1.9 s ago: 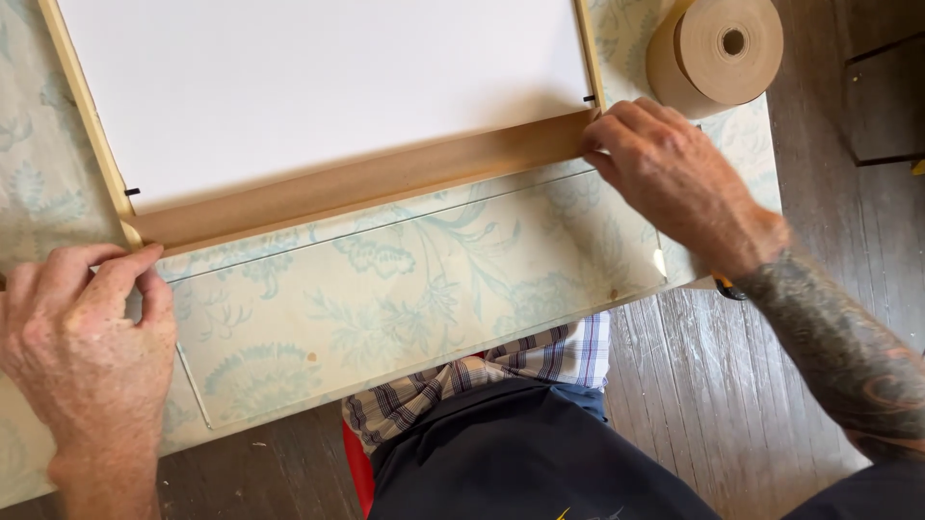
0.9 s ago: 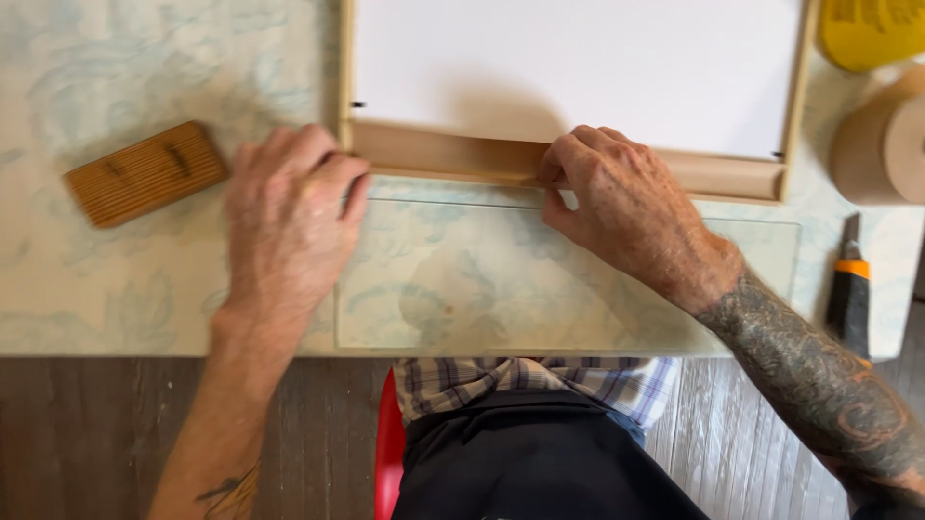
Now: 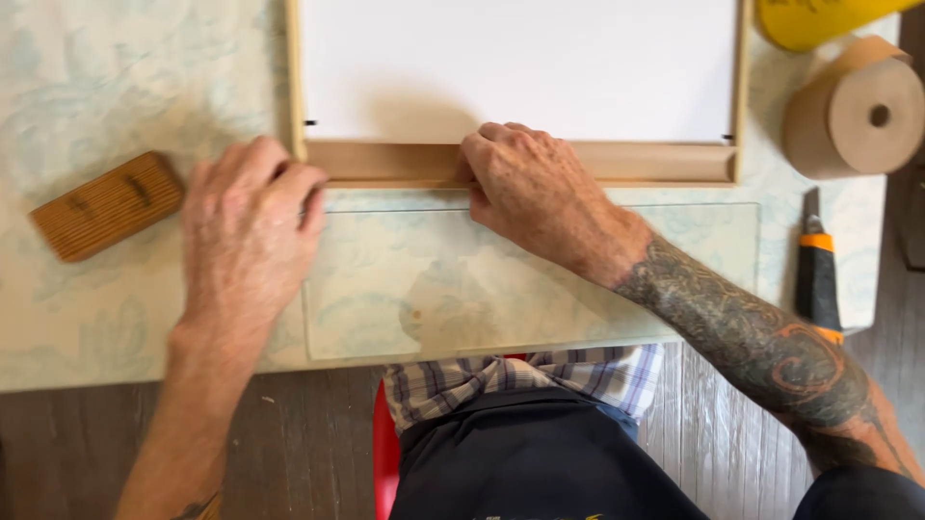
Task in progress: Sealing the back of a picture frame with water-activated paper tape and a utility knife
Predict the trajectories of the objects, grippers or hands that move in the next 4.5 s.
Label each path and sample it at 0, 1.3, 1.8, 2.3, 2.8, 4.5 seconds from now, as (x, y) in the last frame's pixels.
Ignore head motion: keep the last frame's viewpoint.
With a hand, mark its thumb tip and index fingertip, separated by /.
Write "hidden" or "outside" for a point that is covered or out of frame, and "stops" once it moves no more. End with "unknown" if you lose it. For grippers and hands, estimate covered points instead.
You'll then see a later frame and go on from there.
strip of brown paper tape: (462, 163) (512, 166) (534, 157) (471, 184) (490, 193) (520, 157)
left hand: (321, 193)/(313, 179) (316, 193)/(305, 180) (304, 190)/(275, 144) (307, 195)/(290, 195) (338, 200)/(342, 180) (99, 256)/(58, 190)
right hand: (489, 184)/(484, 183) (546, 189)/(547, 184) (348, 176)/(335, 170) (681, 197)/(683, 184) (668, 206)/(667, 184) (620, 240)/(619, 201)

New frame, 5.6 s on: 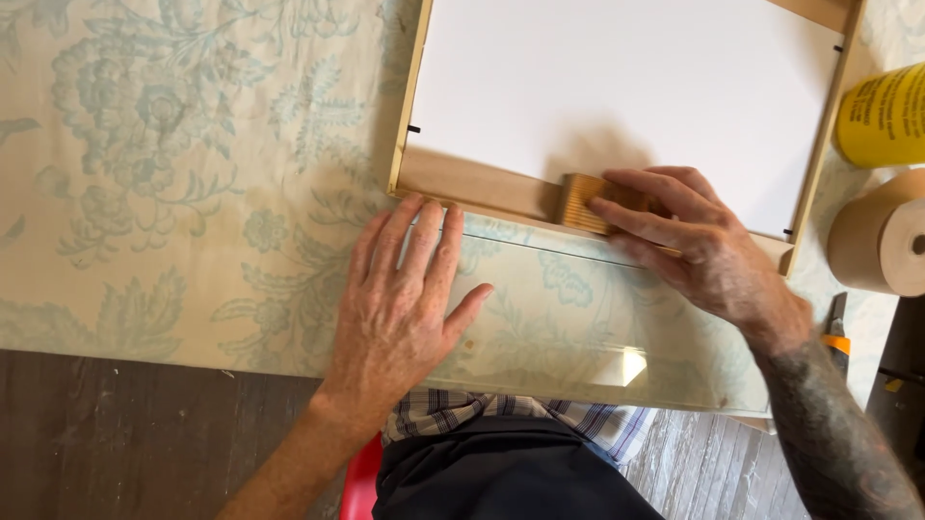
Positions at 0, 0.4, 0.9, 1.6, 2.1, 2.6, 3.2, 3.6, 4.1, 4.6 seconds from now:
grooved wooden block: (610, 207) (458, 166) (568, 204) (744, 249) (457, 170) (516, 204) (449, 204) (463, 216) (750, 276) (547, 243)
left hand: (491, 284)/(453, 211) (493, 282)/(448, 210) (497, 284)/(459, 210) (497, 272)/(463, 212) (497, 278)/(456, 214) (369, 216)/(377, 151) (345, 194)/(385, 122) (358, 206)/(410, 135) (383, 225)/(434, 153) (394, 224)/(427, 150)
right hand: (617, 249)/(600, 207) (460, 213)/(435, 160) (607, 239)/(585, 199) (778, 277)/(764, 241) (485, 218)/(460, 169) (524, 248)/(505, 194) (461, 245)/(440, 209) (501, 251)/(487, 220) (765, 307)/(774, 278) (611, 280)/(618, 249)

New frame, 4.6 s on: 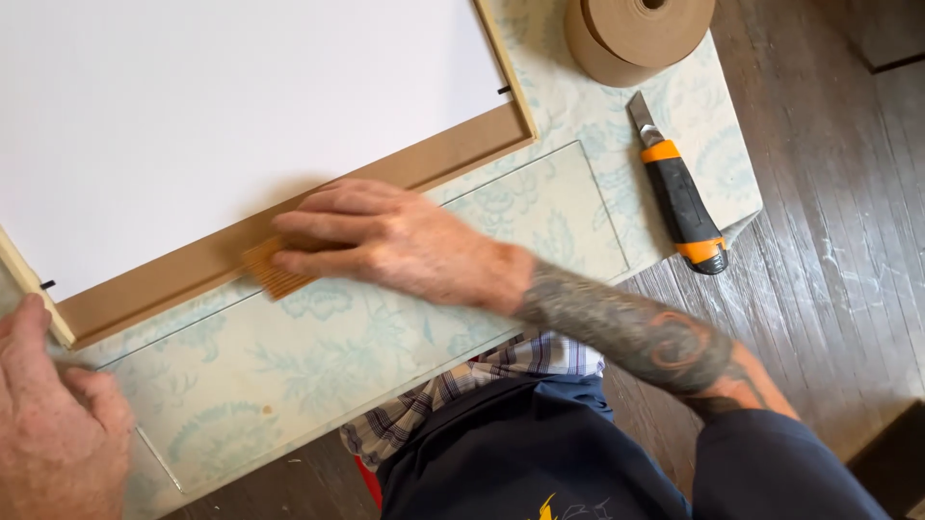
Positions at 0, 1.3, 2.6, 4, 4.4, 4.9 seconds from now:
wooden picture frame with white backing: (238, 123) (238, 123) (238, 123) (212, 59) outside outside
strip of brown paper tape: (282, 220) (282, 220) (282, 220) (304, 206) (24, 73) (10, 29)
grooved wooden block: (296, 257) (400, 177) (61, 312) outside stops
left hand: (68, 373)/(26, 300) (102, 325)/(58, 326) (25, 494)/outside (329, 241)/(322, 228) (56, 74)/(62, 73) (38, 35)/(24, 29)
right hand: (338, 265)/(283, 250) (396, 213)/(353, 174) outside outside outside outside

